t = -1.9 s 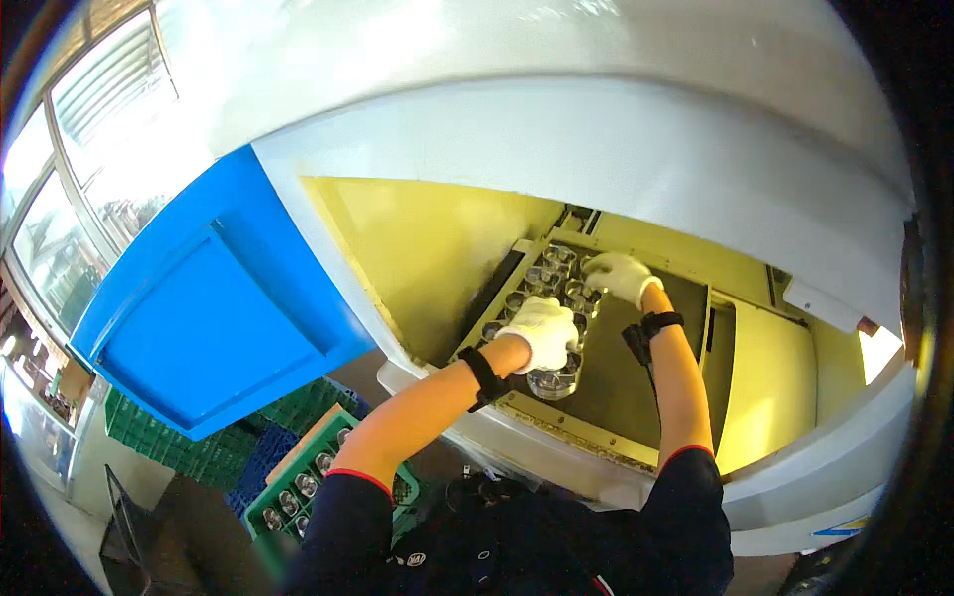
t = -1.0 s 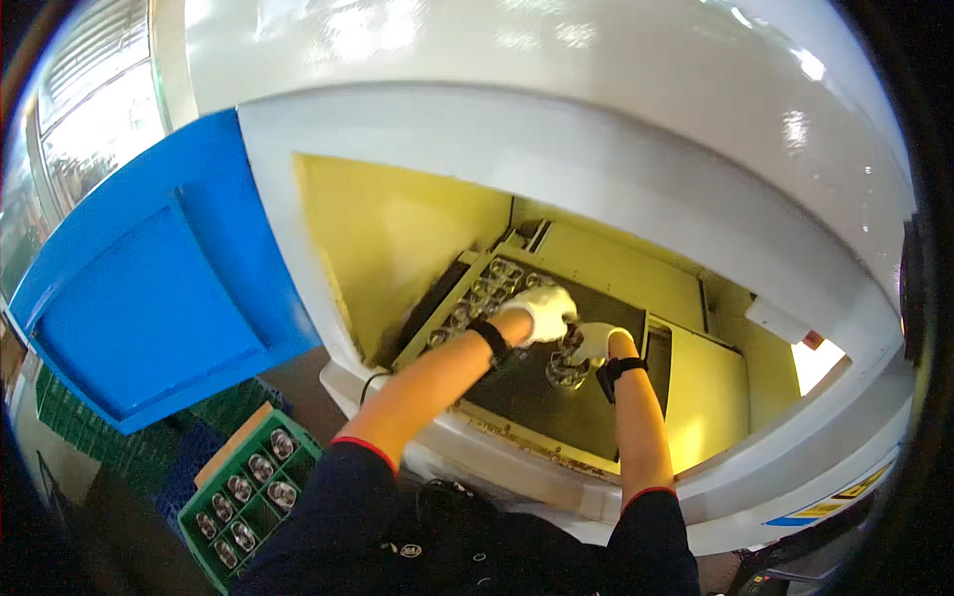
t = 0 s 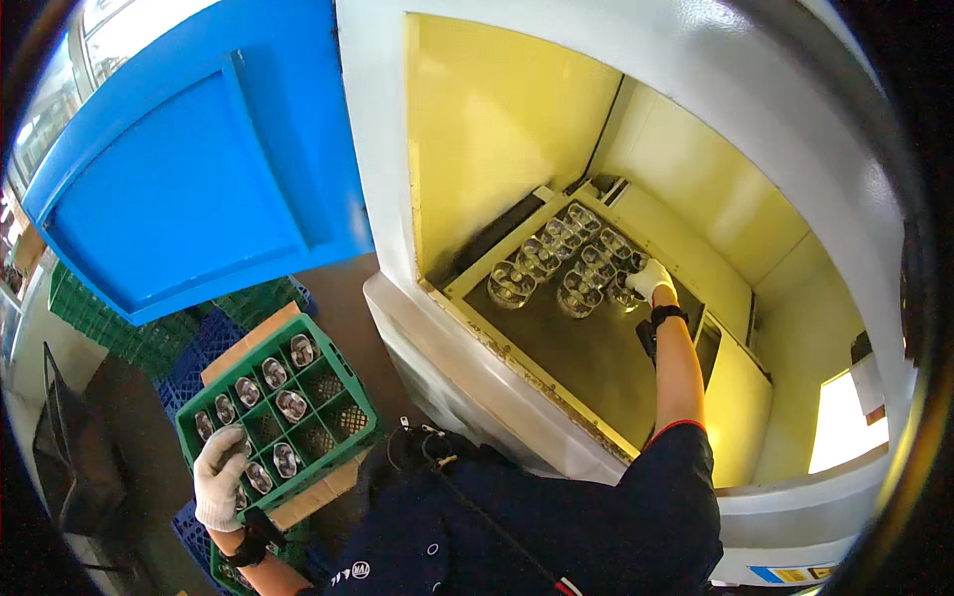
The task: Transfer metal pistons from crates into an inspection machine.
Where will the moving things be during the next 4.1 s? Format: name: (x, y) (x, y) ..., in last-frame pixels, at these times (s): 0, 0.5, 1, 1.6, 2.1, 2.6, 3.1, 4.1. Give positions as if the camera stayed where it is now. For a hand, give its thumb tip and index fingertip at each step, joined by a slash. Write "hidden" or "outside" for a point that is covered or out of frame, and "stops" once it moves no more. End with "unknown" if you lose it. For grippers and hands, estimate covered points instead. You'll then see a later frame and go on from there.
metal piston: hidden (256, 476) (261, 482) (271, 445) (529, 324) (542, 320) (548, 313) (548, 313)
left hand: (244, 463)/(242, 436) (251, 473)/(248, 446) (280, 458)/(279, 448) (271, 444)/(275, 435) (514, 323)/(526, 313) (529, 316)/(528, 312) (530, 301)/(544, 285) (264, 493)/(259, 484)
right hand: (629, 282)/(644, 272) (602, 265)/(601, 248) (628, 242)/(627, 223) (679, 299)/(686, 276) (634, 310)/(637, 290) (590, 309)/(587, 295) (568, 300)/(581, 299) (306, 394)/(308, 381)

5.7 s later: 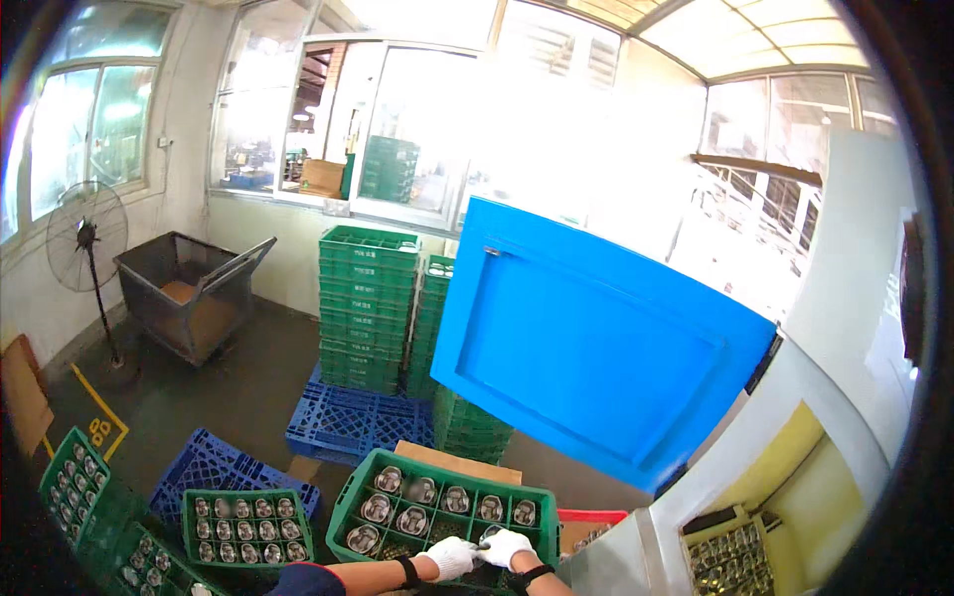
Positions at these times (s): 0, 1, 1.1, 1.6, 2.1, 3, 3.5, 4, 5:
pair of metal pistons: (486, 545) (730, 561) (744, 566) outside outside stops
pair of metal pistons: hidden hidden hidden hidden hidden hidden (527, 515) (533, 521) (515, 552)
left hand: (470, 563)/(470, 561) (373, 540)/(377, 537) (372, 539)/(375, 536) (372, 539)/(374, 536) (372, 535)/(374, 533) (380, 537)/(381, 535) (387, 539)/(389, 537) (477, 511)/(481, 511) (476, 557)/(478, 556)
right hand: (474, 552)/(486, 551) (728, 578)/(734, 575) (751, 576)/(756, 574) outside outside (731, 572)/(737, 564) (530, 507)/(535, 513) (523, 516)/(523, 516) (519, 536)/(522, 533)

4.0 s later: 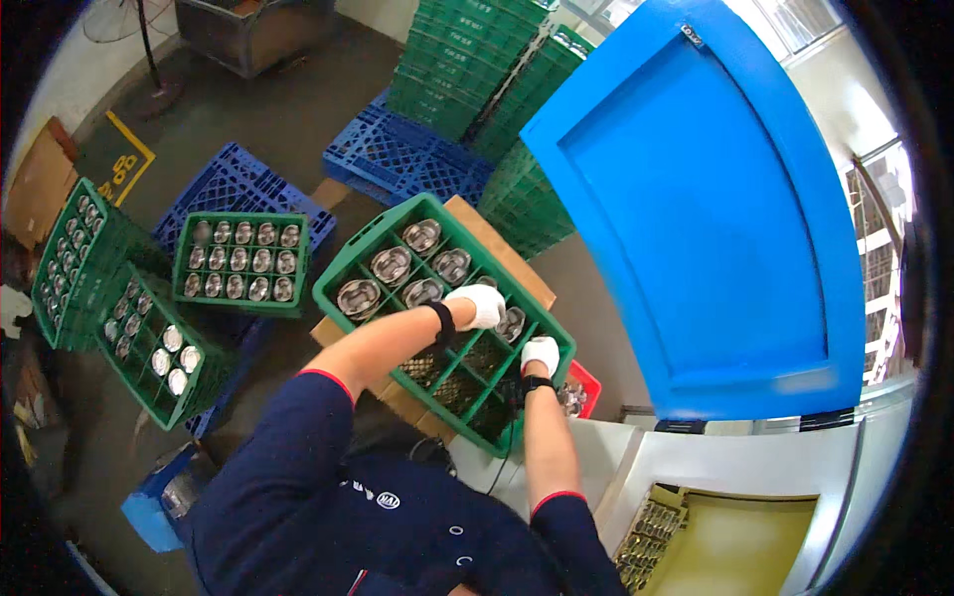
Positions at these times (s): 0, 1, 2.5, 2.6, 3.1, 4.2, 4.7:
pair of metal pistons: (537, 358) (506, 395) (508, 385) (512, 396) (661, 593) outside outside
pair of metal pistons: hidden (469, 353) (476, 338) (452, 331) (400, 302) (399, 299) (417, 279)
left hand: (493, 319)/(496, 319) (464, 372)/(466, 371) (489, 341)/(487, 322) (467, 337)/(465, 315) (405, 311)/(411, 295) (410, 306)/(415, 285) (425, 286)/(433, 271)
right hand: (529, 343)/(529, 343) (519, 374)/(523, 370) (511, 392)/(525, 387) (519, 406)/(526, 398) outside outside outside

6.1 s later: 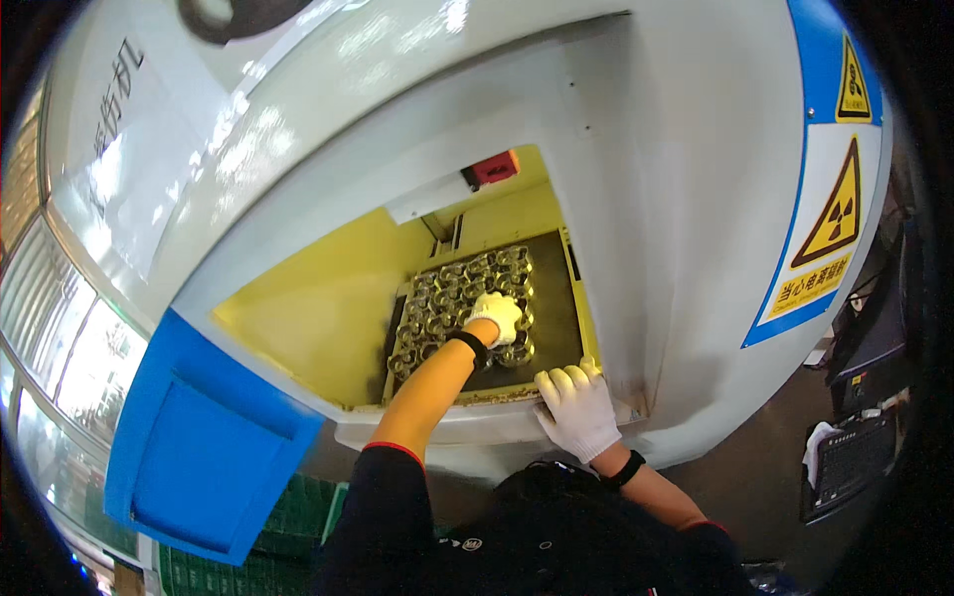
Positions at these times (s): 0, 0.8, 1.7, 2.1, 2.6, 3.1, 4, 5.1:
pair of metal pistons: hidden outside outside outside (357, 580) (385, 571) (354, 573) (348, 524)
left hand: (507, 333)/(508, 323) outside outside outside outside (348, 589)/(353, 587) outside outside
right hand: (541, 408)/(545, 379) (413, 521)/(399, 512) outside outside (355, 585)/(362, 580) (341, 574)/(347, 572) (349, 574)/(352, 578) (347, 527)/(347, 518)

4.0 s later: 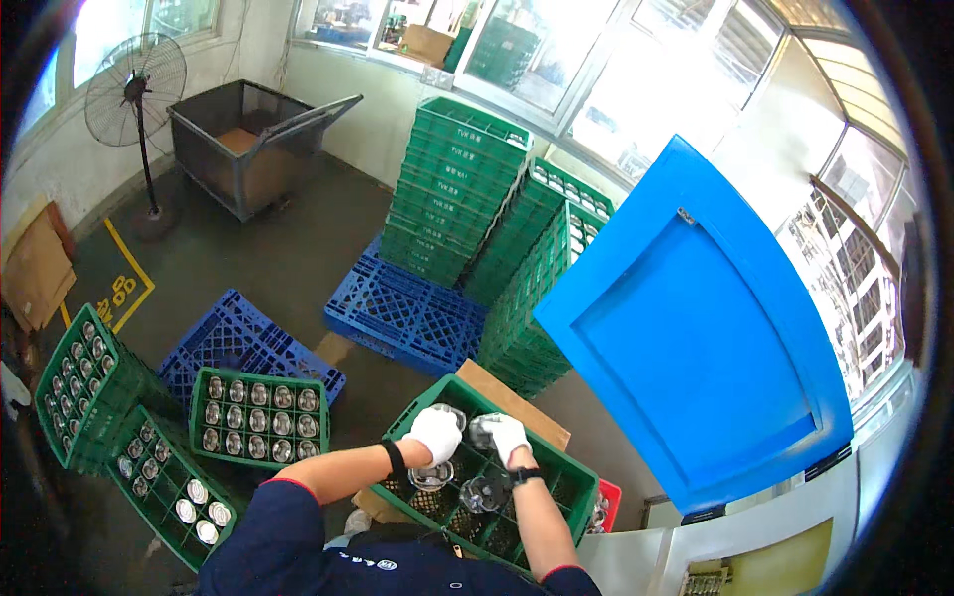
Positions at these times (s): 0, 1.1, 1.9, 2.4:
pair of metal pistons: (483, 435) (601, 561) outside outside
pair of metal pistons: (443, 423) (423, 434) (421, 465) (486, 478)
left hand: (449, 437)/(447, 435) (429, 441)/(426, 433) (430, 473)/(431, 460) (498, 480)/(504, 472)
right hand: (482, 425)/(475, 426) (605, 574)/(611, 569) outside outside

